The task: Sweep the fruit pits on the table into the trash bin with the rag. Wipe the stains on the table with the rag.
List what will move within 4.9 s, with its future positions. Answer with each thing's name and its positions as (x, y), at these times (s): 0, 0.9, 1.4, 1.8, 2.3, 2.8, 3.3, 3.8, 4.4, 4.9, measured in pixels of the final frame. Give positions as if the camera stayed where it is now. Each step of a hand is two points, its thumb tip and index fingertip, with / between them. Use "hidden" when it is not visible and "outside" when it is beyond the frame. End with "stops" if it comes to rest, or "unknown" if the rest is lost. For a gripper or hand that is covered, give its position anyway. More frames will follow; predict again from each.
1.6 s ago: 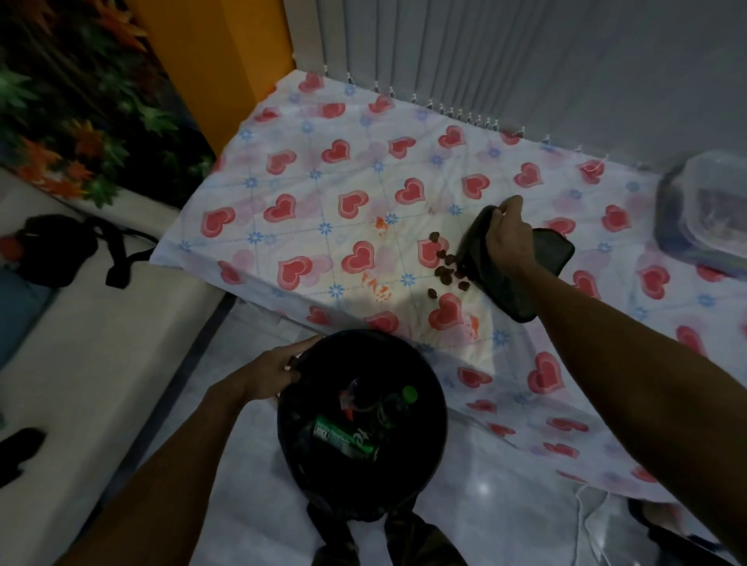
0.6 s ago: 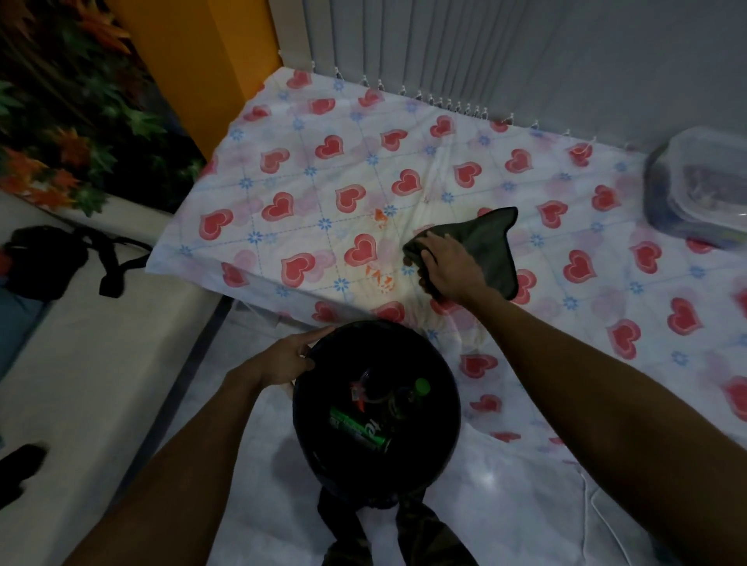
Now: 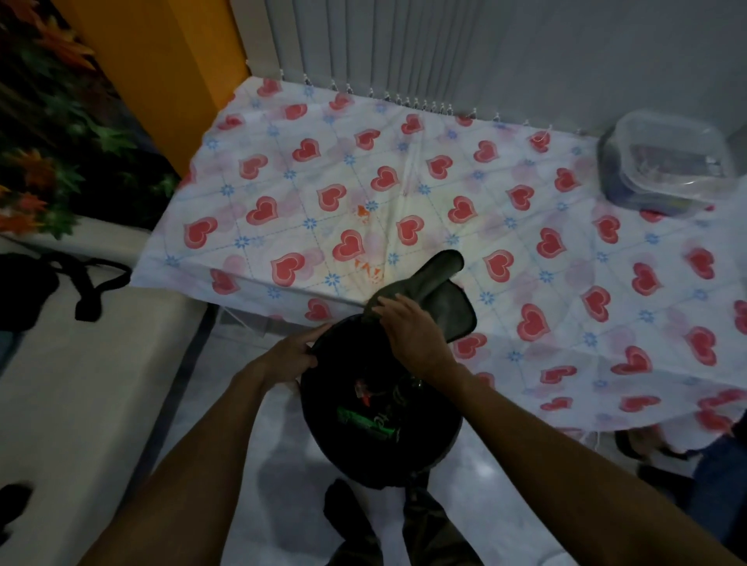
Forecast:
dark green rag: (434, 298) (421, 352) (443, 411) (433, 404) (400, 410) (393, 406) (395, 403) (396, 402) (392, 398) (408, 336)
round black trash bin: (381, 403) (376, 406) (370, 420) (377, 432) (360, 427) (359, 419) (362, 412) stops
left hand: (312, 364)/(335, 323) (308, 369)/(333, 324) (303, 391)/(322, 347) (321, 411)/(329, 374) (328, 408)/(324, 384) (334, 398)/(326, 380) (344, 391)/(333, 373) (349, 383)/(334, 370) (346, 370)/(331, 345) (321, 300)/(302, 268)
right hand: (386, 321)/(379, 310) (459, 308)/(447, 318) (436, 391)/(441, 394) (435, 397)/(437, 397) (407, 402)/(407, 403) (402, 401)/(401, 402) (403, 399)/(403, 400) (404, 396)/(401, 403) (406, 388)/(395, 394) (438, 315)/(424, 314)

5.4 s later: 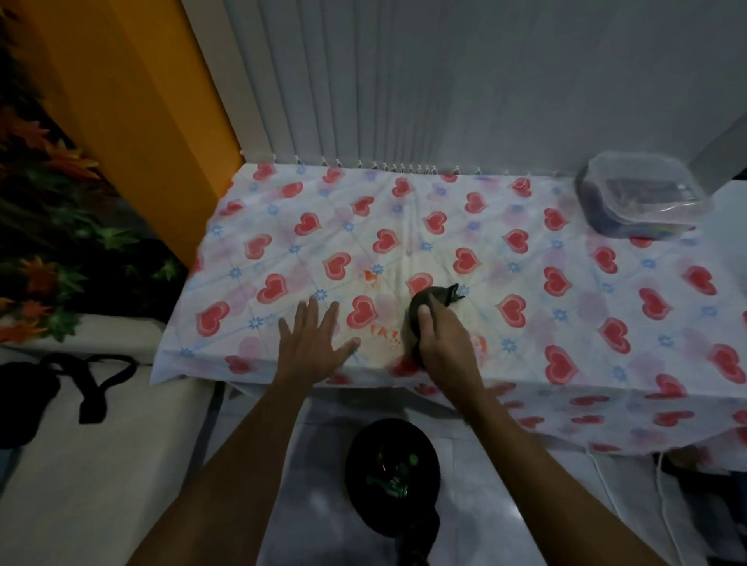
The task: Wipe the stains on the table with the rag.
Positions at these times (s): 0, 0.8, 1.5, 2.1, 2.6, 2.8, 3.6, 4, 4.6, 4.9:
dark green rag: (425, 313) (415, 315) (387, 303) (492, 319) (384, 271) (424, 257) (385, 267) (474, 259) (401, 298) (467, 284)
left hand: (359, 336)/(332, 301) (349, 340)/(331, 311) (344, 337)/(326, 309) (348, 340)/(327, 309) (352, 339)/(329, 307) (351, 338)/(328, 306) (367, 311)/(350, 276) (372, 311)/(348, 283) (362, 320)/(348, 287) (370, 307)/(353, 281)
right hand: (425, 305)/(417, 308) (377, 335)/(380, 312) (339, 330)/(339, 307) (462, 325)/(472, 309) (348, 291)/(344, 275) (388, 269)/(391, 254) (362, 292)/(359, 268) (466, 281)/(473, 262) (377, 340)/(368, 310) (461, 322)/(460, 292)

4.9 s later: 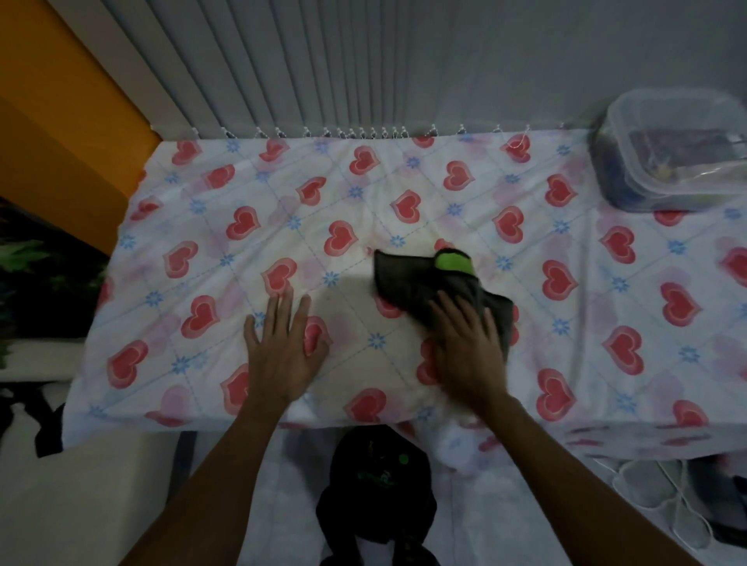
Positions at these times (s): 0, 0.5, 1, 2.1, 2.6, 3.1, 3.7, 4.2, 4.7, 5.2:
dark green rag: (444, 294) (460, 297) (395, 247) (349, 233) (475, 243) (484, 342) (384, 387) (386, 319) (458, 365) (365, 338)
left hand: (322, 336)/(302, 300) (322, 335)/(302, 301) (321, 341)/(299, 294) (335, 313)/(300, 283) (338, 313)/(299, 284) (338, 316)/(299, 283) (398, 330)/(404, 341) (400, 249)/(412, 239) (372, 190)/(338, 205) (468, 211)/(444, 229)
right hand: (438, 344)/(435, 305) (419, 336)/(419, 298) (378, 285)/(374, 257) (329, 273)/(323, 246) (450, 271)/(455, 244) (451, 384)/(452, 347) (366, 436)/(363, 410) (412, 295)/(438, 234) (390, 288)/(435, 275) (635, 360)/(684, 373)

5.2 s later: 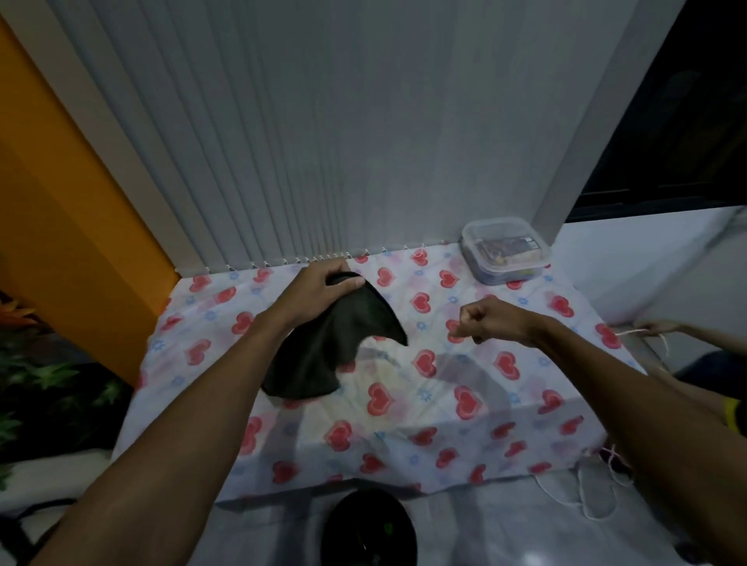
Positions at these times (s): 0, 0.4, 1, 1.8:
dark green rag: (330, 335) (407, 342) (472, 344) (477, 367)
left hand: (362, 277)/(356, 285) (424, 281)/(425, 282) (442, 305)/(442, 312) (431, 318)/(428, 320)
right hand: (450, 333)/(472, 335) (422, 337)/(418, 295) (536, 321)/(535, 326) (508, 323)/(509, 324)

